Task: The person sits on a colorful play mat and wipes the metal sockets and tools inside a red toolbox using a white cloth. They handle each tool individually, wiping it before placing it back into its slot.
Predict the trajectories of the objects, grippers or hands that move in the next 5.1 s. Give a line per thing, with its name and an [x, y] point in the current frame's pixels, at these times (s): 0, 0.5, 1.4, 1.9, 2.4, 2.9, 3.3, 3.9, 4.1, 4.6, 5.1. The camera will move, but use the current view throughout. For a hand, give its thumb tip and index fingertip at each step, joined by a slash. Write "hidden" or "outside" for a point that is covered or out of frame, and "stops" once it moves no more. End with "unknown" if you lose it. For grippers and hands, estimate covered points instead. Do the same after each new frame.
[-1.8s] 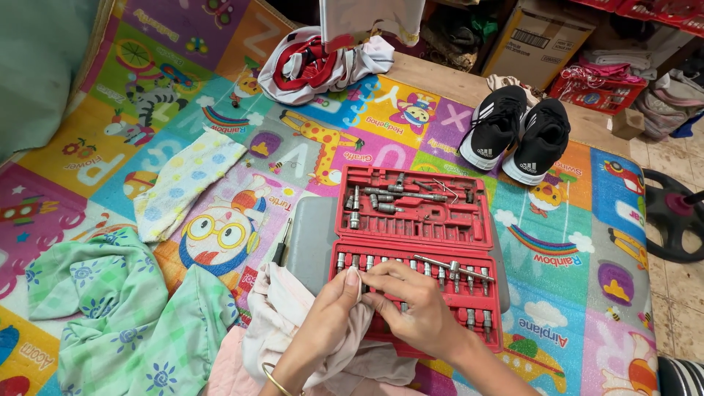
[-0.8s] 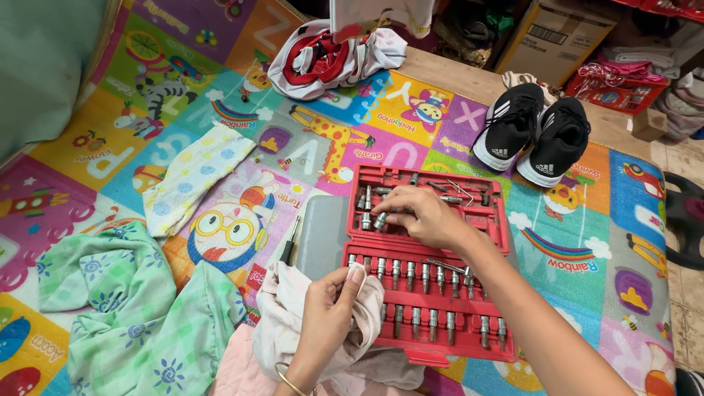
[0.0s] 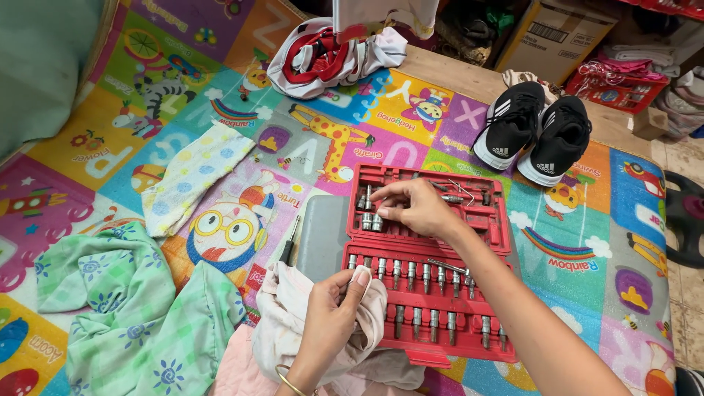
white cloth: [292, 317] [292, 317] [292, 314] [338, 302] [341, 292] [293, 315] [301, 317] [299, 316] stops
large chrome socket: hidden hidden hidden hidden [396, 197] [370, 273] [373, 289] [378, 311] [380, 318] stops
left hand: [366, 273]/[375, 288] [368, 274]/[376, 288] [367, 273]/[374, 290] [330, 253]/[343, 259] [332, 258]/[341, 250] [368, 291]/[358, 280] [382, 306]/[382, 299] [376, 306]/[371, 317] [366, 295]/[377, 308] [370, 298]/[373, 299] [379, 308]/[387, 290]
right hand: [380, 212]/[372, 199] [380, 213]/[373, 201] [370, 202]/[377, 200] [396, 215]/[401, 203] [396, 203]/[398, 196] [374, 279]/[374, 265] [401, 282]/[412, 319] [392, 317]/[388, 316] [387, 326]/[383, 304] [387, 307]/[387, 327] [384, 317]/[377, 330]

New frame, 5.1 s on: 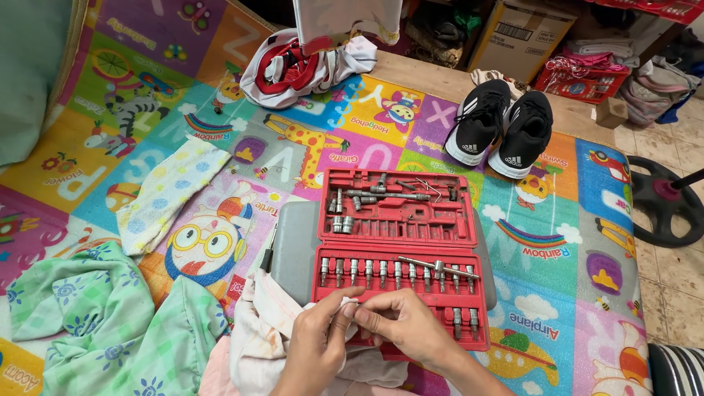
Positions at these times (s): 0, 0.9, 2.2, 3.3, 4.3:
white cloth: [269, 323] [271, 324] [273, 319] [306, 312] [270, 321]
large chrome socket: [351, 310] [358, 298] [452, 185] stops
small chrome socket: [378, 189] [378, 189] [378, 189] [374, 190] [336, 283]
left hand: [350, 305]/[358, 288] [354, 310]/[351, 285] [330, 287]/[335, 276] [310, 270]/[330, 253] [332, 291]/[328, 302]
right hand: [355, 313]/[351, 327] [362, 293]/[350, 287] [454, 188]/[457, 174] [375, 202]/[370, 188] [346, 299]/[336, 288]

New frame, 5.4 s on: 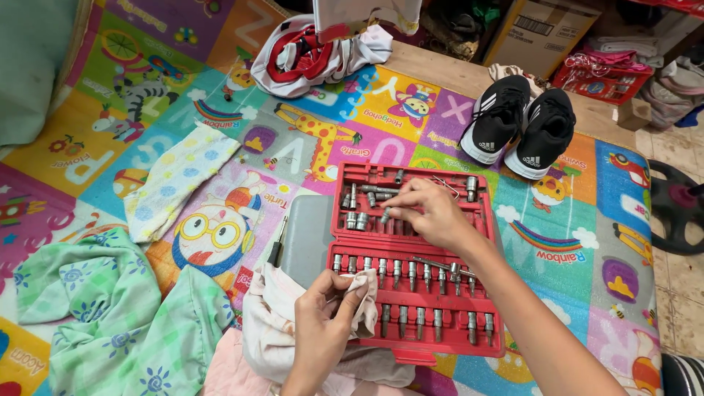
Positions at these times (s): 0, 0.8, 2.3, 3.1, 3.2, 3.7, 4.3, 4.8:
white cloth: [286, 319] [280, 313] [292, 313] [318, 347] [331, 346] [313, 340] [296, 343] [296, 340]
small chrome socket: [372, 199] [372, 199] [343, 268] hidden hidden hidden hidden hidden
left hand: [363, 288]/[358, 290] [360, 285]/[354, 289] [338, 281]/[337, 268] [354, 292]/[350, 289] [350, 289]/[344, 289] [340, 274]/[338, 281] [369, 289]/[365, 273] [359, 287]/[357, 294]
right hand: [391, 214]/[385, 206] [383, 222]/[381, 211] [356, 278]/[350, 265] [394, 285]/[367, 292] [387, 291]/[364, 289] [358, 297]/[357, 285] [379, 266]/[366, 270] [375, 270]/[371, 292]

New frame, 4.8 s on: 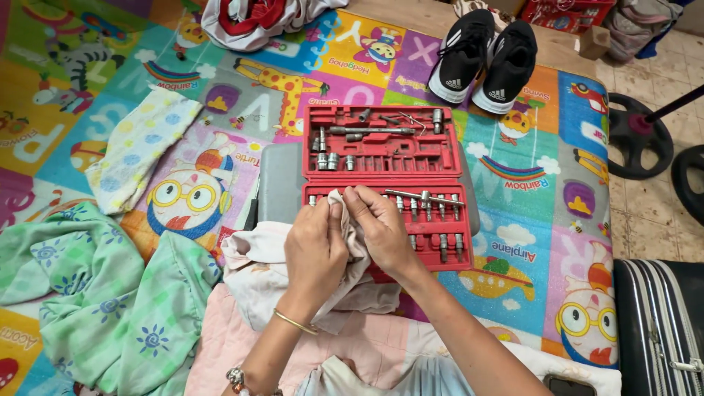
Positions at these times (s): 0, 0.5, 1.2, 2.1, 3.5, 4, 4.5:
white cloth: [280, 264] [271, 262] [273, 246] [270, 242] [291, 256] [273, 262] [268, 262]
small chrome socket: hidden [347, 201] [372, 152] [356, 156] stops
small chrome socket: [353, 137] [353, 137] [353, 137] [355, 133] [335, 206] hidden hidden
left hand: [336, 210]/[335, 218] [329, 200]/[343, 213] [301, 191]/[306, 221] [306, 195]/[323, 196] [324, 218]/[335, 215] [337, 224]/[339, 223] [362, 232]/[358, 201]
right hand: [349, 194]/[347, 216] [352, 201]/[356, 204] [372, 141]/[373, 138] [349, 143]/[354, 130] [359, 212]/[351, 214] [355, 223]/[352, 204] [362, 228]/[355, 215]

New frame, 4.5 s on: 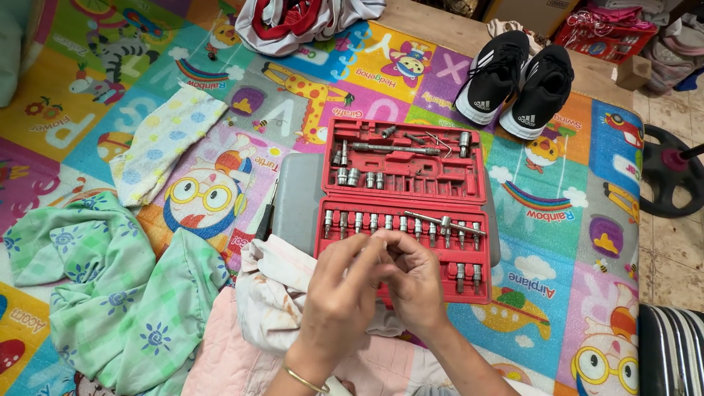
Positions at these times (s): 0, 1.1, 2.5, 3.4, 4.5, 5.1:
white cloth: [280, 288] [290, 282] [308, 288] [309, 261] [311, 251] [317, 253]
small chrome socket: hidden hidden [392, 197] [388, 181] [393, 188] [393, 191]
left hand: [381, 267]/[381, 235] [373, 222]/[369, 219] [402, 206]/[380, 205] [395, 187]/[374, 192] [357, 181]/[346, 175] [357, 179]/[351, 184]
right hand: [380, 259]/[374, 242] [390, 225]/[383, 213] [398, 185]/[392, 184] [393, 171]/[391, 179] [389, 175]/[393, 171] [423, 132]/[421, 122]

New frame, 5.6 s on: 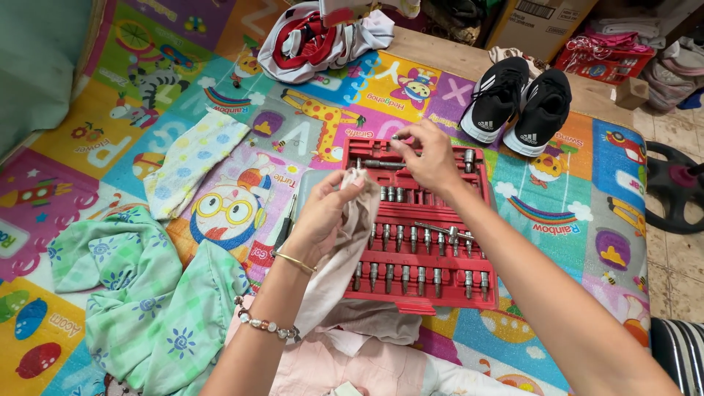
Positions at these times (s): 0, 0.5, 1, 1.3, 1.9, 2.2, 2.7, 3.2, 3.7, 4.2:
white cloth: [336, 255] [343, 245] [337, 243] [334, 245] [337, 253] [332, 256] [322, 253] [334, 252] [336, 237] [333, 245]
small dark metal socket: [395, 143] [377, 166] [368, 174] [371, 181] [379, 195] [381, 196] [384, 197] [387, 198] [383, 190] [375, 201]
left hand: [360, 181]/[364, 178] [356, 179]/[364, 177] [357, 173]/[363, 176] [364, 170]/[364, 186] [372, 183]/[367, 197] [375, 186]/[373, 196] [373, 178]/[368, 192] [378, 185]/[376, 197] [355, 180]/[356, 187] [366, 198]/[369, 198]
right hand: [392, 146]/[394, 140] [387, 171]/[376, 165] [382, 198]/[372, 174] [378, 200]/[369, 195] [383, 202]/[384, 189] [382, 195]/[387, 196] [379, 181]/[380, 194] [390, 204]/[391, 193] [394, 195]/[386, 186] [376, 208]/[375, 197]

